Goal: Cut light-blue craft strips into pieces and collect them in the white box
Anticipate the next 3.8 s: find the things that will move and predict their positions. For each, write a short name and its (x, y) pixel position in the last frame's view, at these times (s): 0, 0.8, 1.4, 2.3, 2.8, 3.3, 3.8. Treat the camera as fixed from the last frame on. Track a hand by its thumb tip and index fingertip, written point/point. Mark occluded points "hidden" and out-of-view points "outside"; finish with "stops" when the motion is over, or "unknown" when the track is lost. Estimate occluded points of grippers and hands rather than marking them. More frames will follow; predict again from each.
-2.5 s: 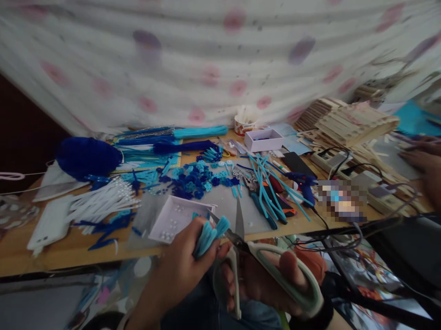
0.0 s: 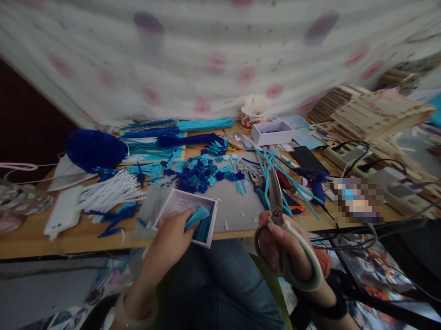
white-handled scissors: (277, 219) (245, 198) (228, 220) (223, 213) (226, 229) (221, 255) (223, 250)
bunch of light-blue craft strips: (197, 217) (196, 216) (189, 243) (186, 210) (172, 209) (187, 215) (194, 217)
left hand: (196, 220)/(200, 220) (211, 217)/(212, 221) (199, 231)/(198, 261) (195, 219)/(194, 206) (182, 213)/(182, 212) (197, 224)/(195, 223) (200, 222)/(199, 239)
right hand: (269, 222)/(260, 227) (220, 211)/(228, 197) (204, 256)/(214, 218) (208, 213)/(211, 204) (229, 230)/(210, 232) (231, 279)/(210, 272) (235, 257)/(209, 267)

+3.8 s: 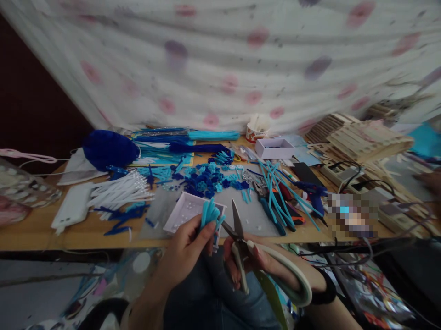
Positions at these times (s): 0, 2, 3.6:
white-handled scissors: (243, 244) (243, 230) (235, 227)
bunch of light-blue craft strips: (210, 216) (218, 219) (206, 231)
left hand: (216, 221)/(213, 239) (215, 225)/(213, 218) (208, 245)/(206, 263)
right hand: (257, 247)/(227, 261) (257, 226)/(230, 249) (251, 218)/(226, 254)

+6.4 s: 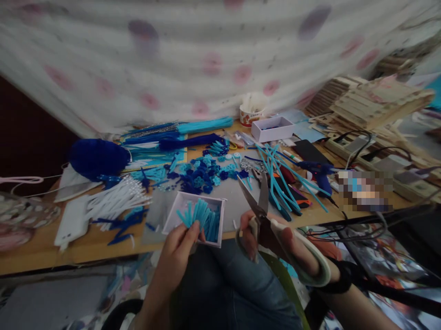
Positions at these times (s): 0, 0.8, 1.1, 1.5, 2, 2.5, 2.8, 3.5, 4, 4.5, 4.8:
white-handled scissors: (263, 218) (288, 214) (282, 212) (281, 213) (246, 201) (240, 203) (240, 204) (245, 202) (248, 200) (256, 199) (255, 200)
bunch of light-blue craft strips: (196, 216) (203, 221) (192, 211) (205, 210) (217, 223) (214, 223) (219, 227) (230, 228) (240, 237) (238, 229) (235, 221)
left hand: (201, 221)/(200, 241) (213, 222)/(211, 243) (207, 214)/(197, 231) (217, 213)/(211, 230) (222, 221)/(214, 248) (228, 268)/(224, 249) (220, 246)/(228, 256) (230, 242)/(236, 261) (260, 264)/(252, 276) (253, 254)/(244, 253) (244, 237)/(250, 235)
right hand: (290, 233)/(244, 234) (306, 228)/(261, 219) (297, 223)/(257, 218) (295, 224)/(258, 219) (227, 219)/(229, 204) (224, 216)/(224, 202) (231, 217)/(228, 208) (238, 213)/(226, 198) (237, 210)/(232, 205) (249, 212)/(241, 200) (247, 207)/(241, 201)

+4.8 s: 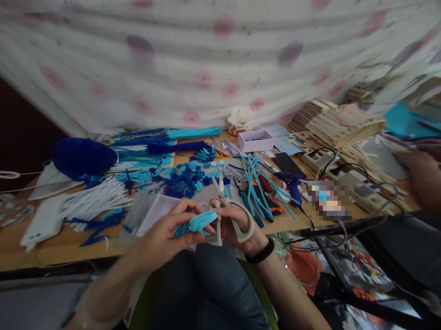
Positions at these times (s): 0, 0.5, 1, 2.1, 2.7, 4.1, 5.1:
white-handled scissors: (223, 203) (232, 241) (225, 260) hidden (210, 217) (208, 242) (196, 261)
bunch of light-blue craft strips: (202, 221) (179, 208) hidden (203, 231) (190, 210) (192, 231) (183, 242)
left hand: (207, 234)/(214, 234) (183, 210)/(189, 218) unknown
right hand: (215, 209)/(212, 203) (254, 251)/(219, 254) (252, 299)/(211, 277) unknown

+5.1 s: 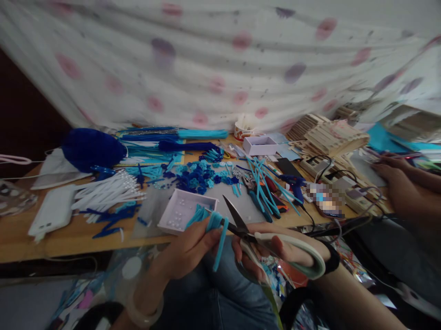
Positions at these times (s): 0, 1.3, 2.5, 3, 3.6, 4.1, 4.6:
white-handled scissors: (247, 237) (247, 229) (245, 201) (234, 206) (246, 210) (245, 202) (259, 194)
bunch of light-blue craft strips: (218, 227) (219, 221) (202, 209) (210, 203) (218, 201) (227, 212) (239, 215)
left hand: (222, 228)/(221, 245) (222, 227)/(227, 245) (199, 193)/(204, 204) (209, 188)/(213, 199) (226, 200)/(230, 206) (224, 214)/(231, 199) (215, 218)/(223, 224)
right hand: (278, 237)/(244, 263) (278, 226)/(241, 261) (224, 218)/(233, 205) (213, 223)/(221, 209) (226, 214)/(232, 207) (233, 229)/(238, 213) (253, 207)/(248, 206)

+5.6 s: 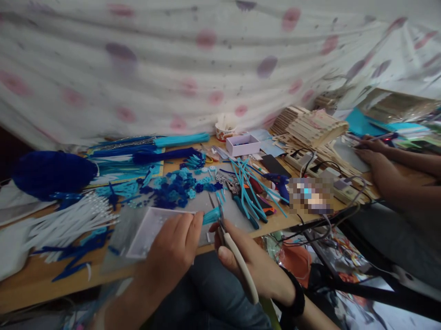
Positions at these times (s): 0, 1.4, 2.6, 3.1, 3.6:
white-handled scissors: (224, 233) (240, 226) (245, 221) (264, 220) (279, 219)
bunch of light-blue craft strips: (211, 216) (192, 212) (178, 240) stops
left hand: (193, 226)/(202, 214) (194, 216)/(201, 223) (178, 230)/(176, 231) (223, 227)/(226, 218) (270, 268)/(276, 260)
right hand: (215, 253)/(211, 241) (225, 237)/(228, 221) (232, 229)/(235, 222) (248, 219)/(249, 218) (263, 220)/(263, 217)

